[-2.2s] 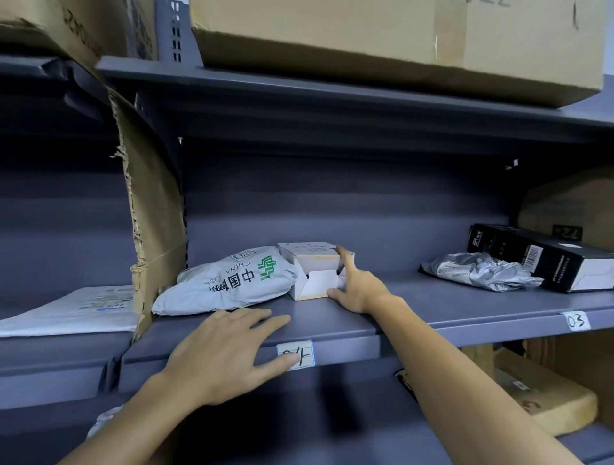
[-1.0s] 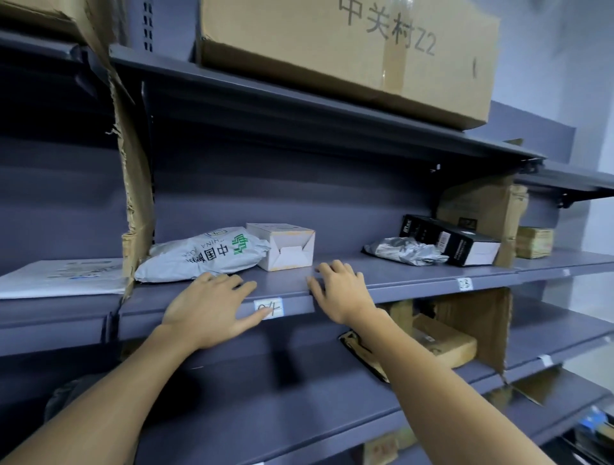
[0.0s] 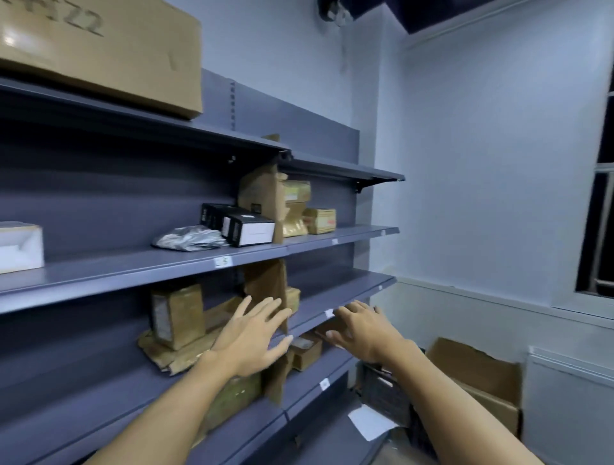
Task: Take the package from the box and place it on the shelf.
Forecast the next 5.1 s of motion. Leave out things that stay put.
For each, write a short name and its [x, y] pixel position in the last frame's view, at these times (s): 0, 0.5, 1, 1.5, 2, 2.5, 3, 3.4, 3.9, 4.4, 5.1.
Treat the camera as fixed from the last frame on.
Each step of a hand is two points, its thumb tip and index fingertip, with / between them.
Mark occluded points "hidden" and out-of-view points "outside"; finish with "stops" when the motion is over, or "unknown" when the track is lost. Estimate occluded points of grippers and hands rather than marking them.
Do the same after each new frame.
left hand: [294, 335]/[291, 306] [391, 330]/[384, 309] [400, 313]/[400, 298] [414, 306]/[414, 296] [425, 300]/[421, 294] [418, 298]/[414, 294] [414, 305]/[410, 302] [418, 317]/[411, 317] [413, 336]/[406, 335] [400, 379]/[397, 368] [396, 379]/[396, 370]
right hand: [327, 329]/[334, 311] [421, 335]/[425, 322] [429, 316]/[435, 299] [436, 308]/[442, 297] [442, 304]/[446, 297] [435, 300]/[438, 295] [428, 307]/[432, 304] [429, 318]/[430, 316] [419, 335]/[419, 333] [406, 355]/[408, 355] [406, 360]/[407, 352]

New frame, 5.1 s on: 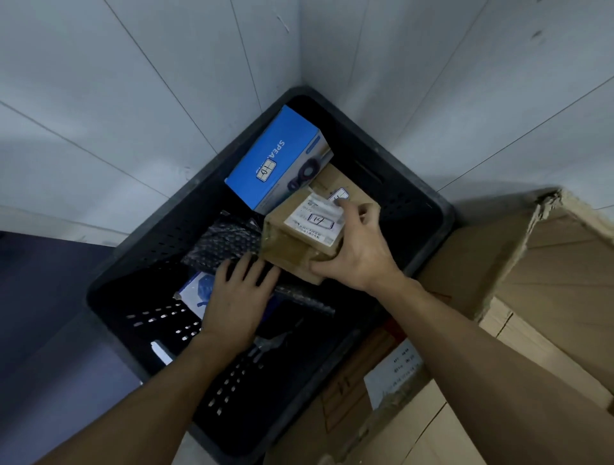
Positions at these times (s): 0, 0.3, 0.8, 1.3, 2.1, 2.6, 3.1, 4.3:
black bubble mailer with white label: [248, 257] [253, 278] [258, 284] [242, 274] [249, 286] [245, 289] [250, 284] [244, 270]
small brown cardboard box with white numbered label: [303, 233] [337, 202] [335, 212] [341, 209] [333, 217] [328, 222] stops
left hand: [255, 306]/[267, 269] [231, 269]/[236, 240] [226, 300]/[209, 279] [224, 301]/[212, 298] [273, 344]/[219, 273] [275, 361]/[207, 274] [270, 364]/[215, 286] [258, 353]/[216, 278]
right hand: [305, 267]/[333, 201] [328, 241]/[369, 183] [326, 248]/[357, 190] [331, 247]/[364, 189] [331, 253]/[355, 195] [326, 258]/[350, 200] [323, 261]/[347, 204] [322, 262]/[346, 203]

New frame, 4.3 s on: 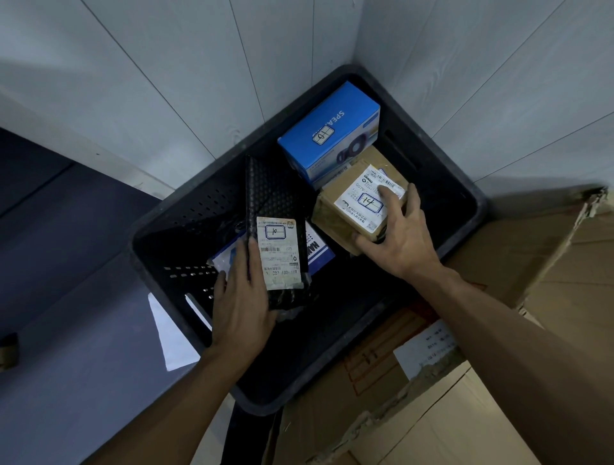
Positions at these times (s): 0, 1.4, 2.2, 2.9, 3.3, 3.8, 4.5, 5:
black bubble mailer with white label: [277, 238] [320, 176] hidden hidden hidden hidden hidden hidden
small brown cardboard box with white numbered label: [361, 202] [568, 122] hidden hidden hidden hidden hidden hidden
left hand: [282, 317]/[252, 241] [380, 346]/[234, 153] unknown
right hand: [353, 238]/[383, 184] [526, 235]/outside unknown

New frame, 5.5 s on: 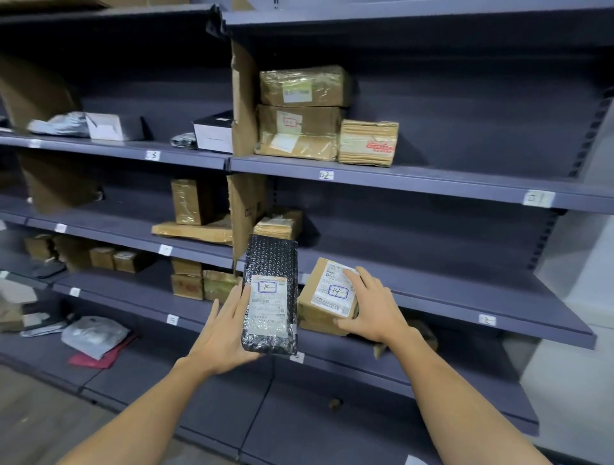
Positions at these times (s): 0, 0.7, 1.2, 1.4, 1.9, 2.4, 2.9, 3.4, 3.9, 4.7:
black bubble mailer with white label: [270, 294] [187, 277] [178, 252] [188, 243] [208, 235] [234, 234] [232, 231] [227, 230] [222, 230] [222, 227]
small brown cardboard box with white numbered label: [328, 296] [232, 275] [200, 260] [203, 256] [209, 256] [208, 250] [204, 247] [203, 246] [204, 250] [186, 254]
left hand: [272, 350]/[245, 280] [178, 318]/[151, 262] [149, 285]/[133, 232] [158, 272]/[153, 222] [177, 257]/[179, 211] [204, 241]/[206, 217] [203, 233]/[210, 217] [189, 227]/[208, 224] [179, 228]/[202, 217] [158, 236]/[191, 226]
right hand: [334, 321]/[345, 269] [235, 295]/[246, 249] [199, 278]/[217, 238] [204, 271]/[220, 235] [207, 270]/[224, 239] [203, 266]/[225, 237] [198, 260]/[220, 237] [193, 256]/[222, 233] [199, 264]/[218, 235] [176, 262]/[208, 238]

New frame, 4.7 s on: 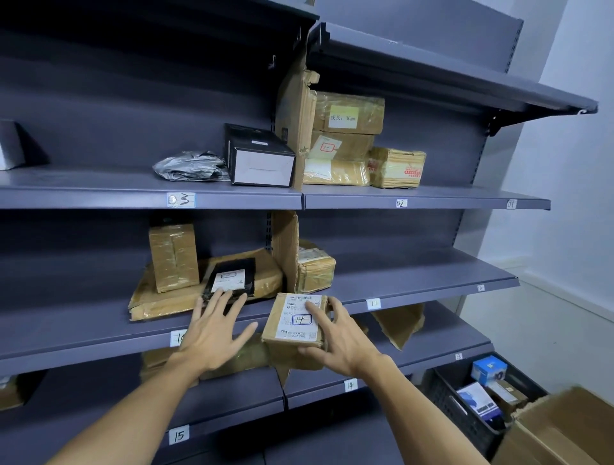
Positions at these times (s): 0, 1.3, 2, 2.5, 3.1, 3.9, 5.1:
small brown cardboard box with white numbered label: [296, 329] [208, 406] outside outside [13, 428] [28, 405] [36, 383]
left hand: [253, 321]/[242, 290] [144, 437]/[124, 371] outside outside outside outside [3, 450]/[10, 421]
right hand: [299, 345]/[310, 299] [222, 430]/[224, 358] outside/[37, 444] outside/[18, 410] [22, 451]/[41, 399] [34, 427]/[46, 396] [40, 404]/[63, 365]

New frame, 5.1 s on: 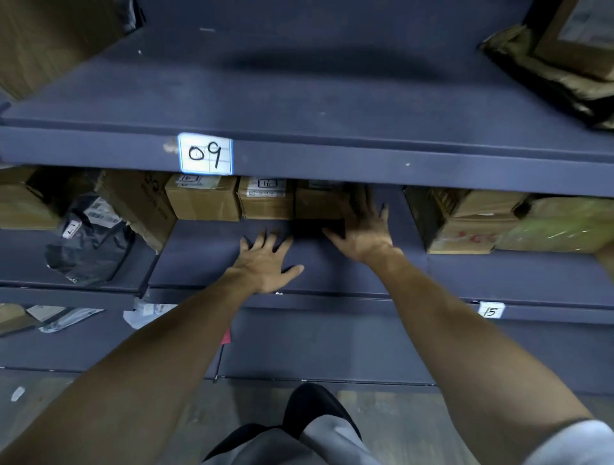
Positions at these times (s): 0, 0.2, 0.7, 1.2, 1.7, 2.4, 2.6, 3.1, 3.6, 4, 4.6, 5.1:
left hand: [300, 264]/[289, 234] [312, 271]/[302, 238] [416, 298]/[406, 241] outside outside outside outside outside outside outside outside outside
right hand: [325, 226]/[340, 186] [334, 241]/[344, 201] [446, 288]/[467, 235] outside outside outside outside outside outside outside outside outside

